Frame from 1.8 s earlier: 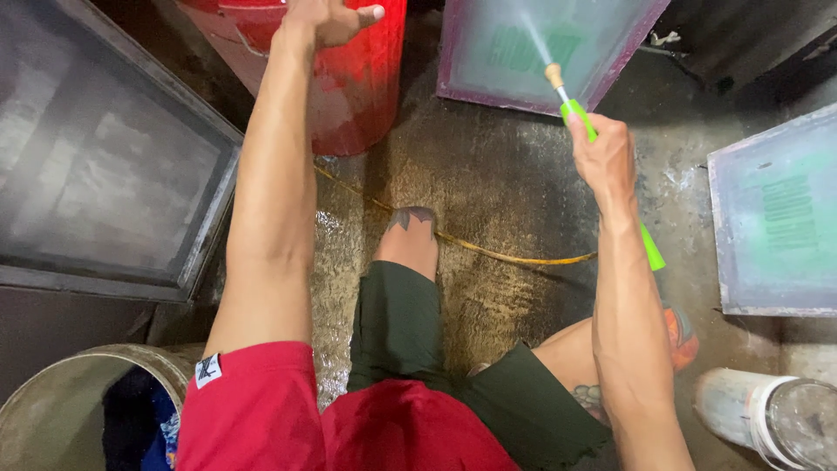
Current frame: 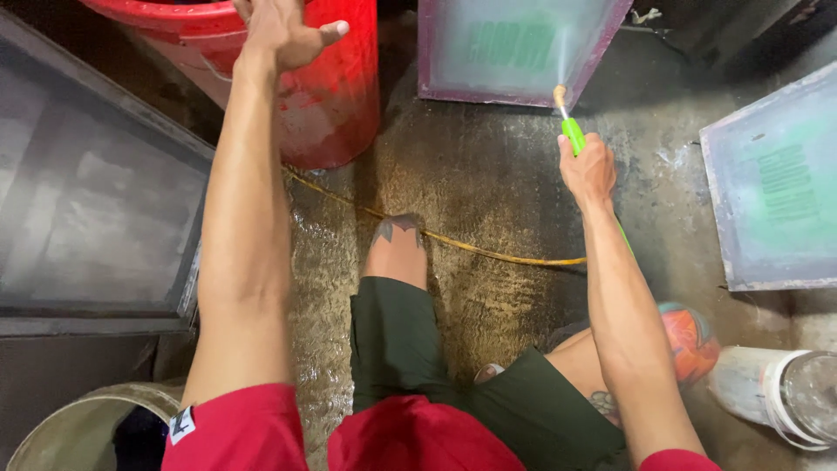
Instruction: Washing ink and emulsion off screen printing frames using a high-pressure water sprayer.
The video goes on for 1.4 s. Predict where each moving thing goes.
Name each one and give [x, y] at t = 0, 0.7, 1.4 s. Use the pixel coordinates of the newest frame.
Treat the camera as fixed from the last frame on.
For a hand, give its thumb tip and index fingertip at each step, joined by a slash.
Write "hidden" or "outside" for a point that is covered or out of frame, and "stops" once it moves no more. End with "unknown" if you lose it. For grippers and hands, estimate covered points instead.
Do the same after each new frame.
green spray gun with brass nozzle: [591, 167] [548, 161] [522, 178]
left hand: [345, 26]/outside [325, 45]/outside [311, 46]/outside
right hand: [563, 137]/[581, 152] [506, 129]/[526, 139] [476, 152]/[499, 155]

